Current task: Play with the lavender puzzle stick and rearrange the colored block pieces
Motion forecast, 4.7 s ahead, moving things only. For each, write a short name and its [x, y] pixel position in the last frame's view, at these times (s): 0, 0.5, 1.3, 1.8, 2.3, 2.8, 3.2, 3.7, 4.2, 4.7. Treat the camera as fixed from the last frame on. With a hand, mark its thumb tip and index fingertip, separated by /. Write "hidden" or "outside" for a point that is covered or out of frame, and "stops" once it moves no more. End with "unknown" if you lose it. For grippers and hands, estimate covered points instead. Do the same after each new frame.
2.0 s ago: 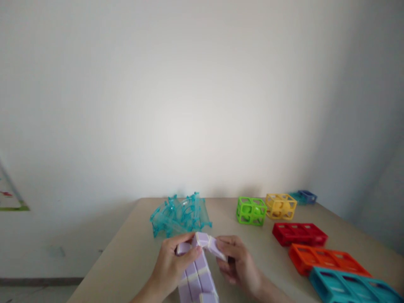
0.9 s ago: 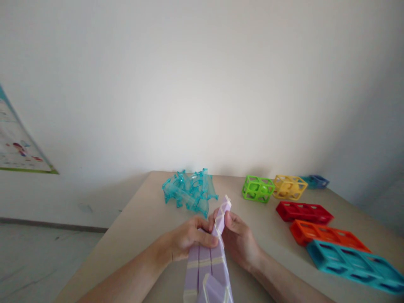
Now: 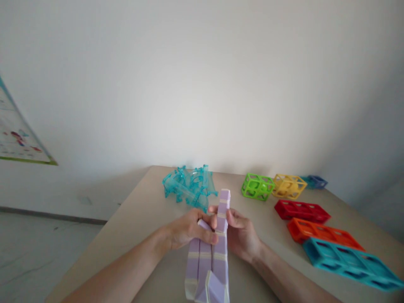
lavender snake puzzle stick: [211, 255] [217, 211] [219, 207] [222, 207] [218, 210] [221, 224] [220, 216] [221, 217] [219, 209] [218, 203]
left hand: [221, 244]/[210, 233] [210, 206]/[217, 214] [216, 217]/[219, 220] [211, 211]/[219, 214] [212, 209]/[212, 212] [217, 226]/[222, 230] [217, 218]/[220, 222] [219, 219]/[218, 208] [209, 201]/[210, 207] [206, 201]/[217, 209]
right hand: [227, 210]/[213, 212] [235, 195]/[230, 191] [217, 210]/[216, 207] [229, 206]/[225, 206] [219, 220]/[221, 204] [230, 204]/[219, 204] [223, 206]/[219, 205] [223, 206]/[219, 204] [229, 206]/[229, 200] [224, 203]/[222, 203]

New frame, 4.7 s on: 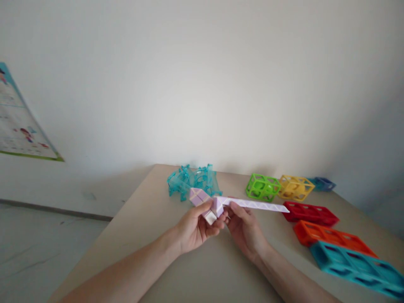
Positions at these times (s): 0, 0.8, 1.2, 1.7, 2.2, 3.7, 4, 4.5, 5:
lavender snake puzzle stick: [224, 204] [238, 205] [246, 204] [258, 218] [250, 217] [264, 219] [258, 205] [247, 207] [256, 208]
left hand: [212, 201]/[223, 209] [218, 210]/[214, 203] [215, 219]/[220, 208] [216, 219]/[221, 197] [224, 219]/[222, 212] [228, 222]/[220, 220] [231, 235]/[219, 227] [225, 216]/[225, 225] [211, 197]/[215, 214]
right hand: [231, 204]/[228, 203] [229, 204]/[235, 214] [225, 206]/[230, 214] [228, 208]/[229, 207] [229, 214]/[233, 225] [233, 207]/[224, 209] [232, 205]/[237, 228] [242, 197]/[238, 206] [237, 202]/[234, 213]

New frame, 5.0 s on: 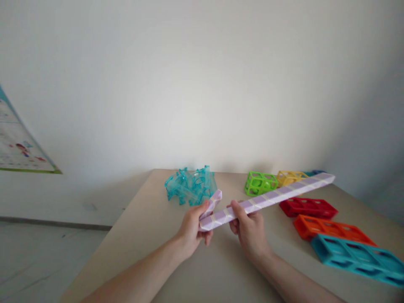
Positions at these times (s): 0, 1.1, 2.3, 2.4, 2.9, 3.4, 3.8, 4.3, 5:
lavender snake puzzle stick: [252, 205] [247, 200] [260, 197] [267, 200] [274, 207] [255, 185] [269, 196] [270, 197] [245, 187]
left hand: [208, 198]/[213, 215] [215, 216]/[214, 212] [219, 217]/[214, 212] [217, 216]/[211, 212] [208, 200]/[225, 217] [232, 242]/[235, 235] [219, 219]/[231, 222] [215, 212]/[225, 227] [221, 220]/[227, 253]
right hand: [233, 201]/[231, 213] [231, 206]/[231, 210] [222, 206]/[229, 204] [221, 207]/[229, 203] [231, 210]/[234, 202] [233, 209]/[229, 213] [244, 200]/[238, 201] [246, 203]/[241, 202] [249, 195]/[239, 191]

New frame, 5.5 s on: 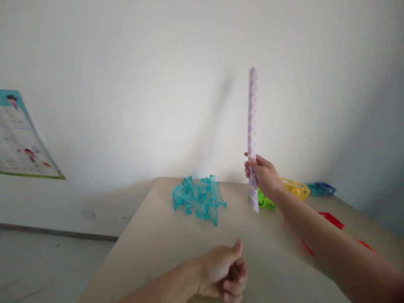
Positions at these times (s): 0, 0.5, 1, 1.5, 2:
lavender snake puzzle stick: [252, 141] [211, 164] [206, 176] [210, 179] [210, 179]
long teal magnetic tile block: [373, 276] [373, 276] [373, 276] [373, 276] [348, 263]
long orange magnetic tile block: [363, 246] [363, 246] [363, 246] [363, 246] [342, 241]
long red magnetic tile block: [331, 221] [331, 221] [331, 221] [331, 221] [321, 223]
left hand: [239, 237]/[239, 280] [243, 242]/[243, 284] [247, 243]/[242, 282] [249, 247]/[245, 283] [248, 245]/[243, 260]
right hand: [250, 160]/[243, 156] [215, 168]/[215, 163] [225, 185]/[220, 178] [322, 238]/[322, 216] [294, 230]/[291, 214]

